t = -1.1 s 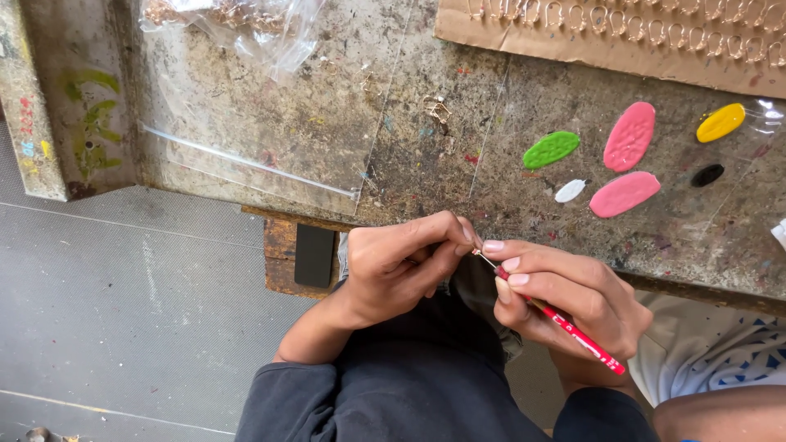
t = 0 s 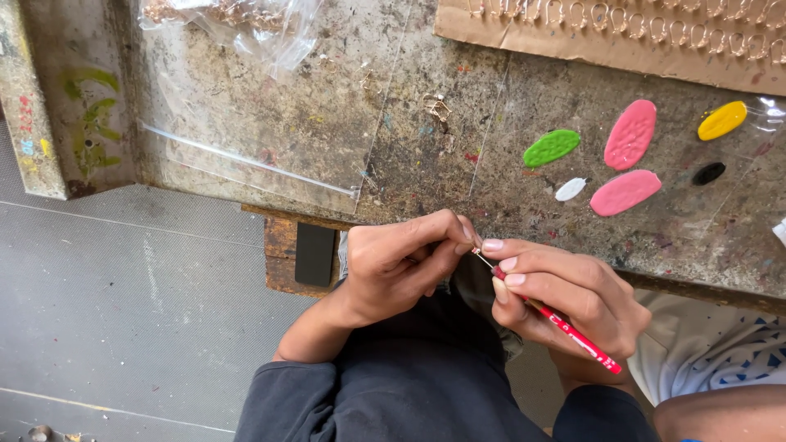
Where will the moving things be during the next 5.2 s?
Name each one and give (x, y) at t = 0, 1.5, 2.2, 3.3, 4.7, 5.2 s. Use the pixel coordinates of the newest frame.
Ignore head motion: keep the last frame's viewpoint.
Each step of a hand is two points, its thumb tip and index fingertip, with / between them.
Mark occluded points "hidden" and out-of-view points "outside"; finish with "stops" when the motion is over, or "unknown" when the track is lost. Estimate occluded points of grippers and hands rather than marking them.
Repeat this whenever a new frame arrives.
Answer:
red-handled needle tool: (558, 320) (557, 322) (556, 322) (695, 341) outside (587, 301)
right hand: (499, 282)/(514, 283) (499, 280)/(512, 284) (498, 283)/(514, 287) (640, 255)/(648, 262) outside (509, 265)/(524, 279)

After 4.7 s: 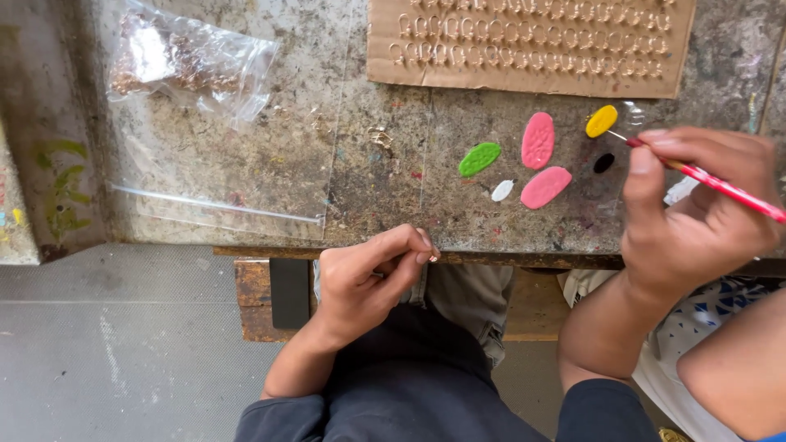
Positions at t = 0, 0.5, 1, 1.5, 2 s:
red-handled needle tool: (705, 178) (521, 277) (514, 275) (515, 274) (526, 290)
right hand: (644, 140)/(655, 149) (456, 260)/(471, 270) (453, 256)/(467, 260) (455, 256)/(468, 261) (468, 276)/(484, 273)

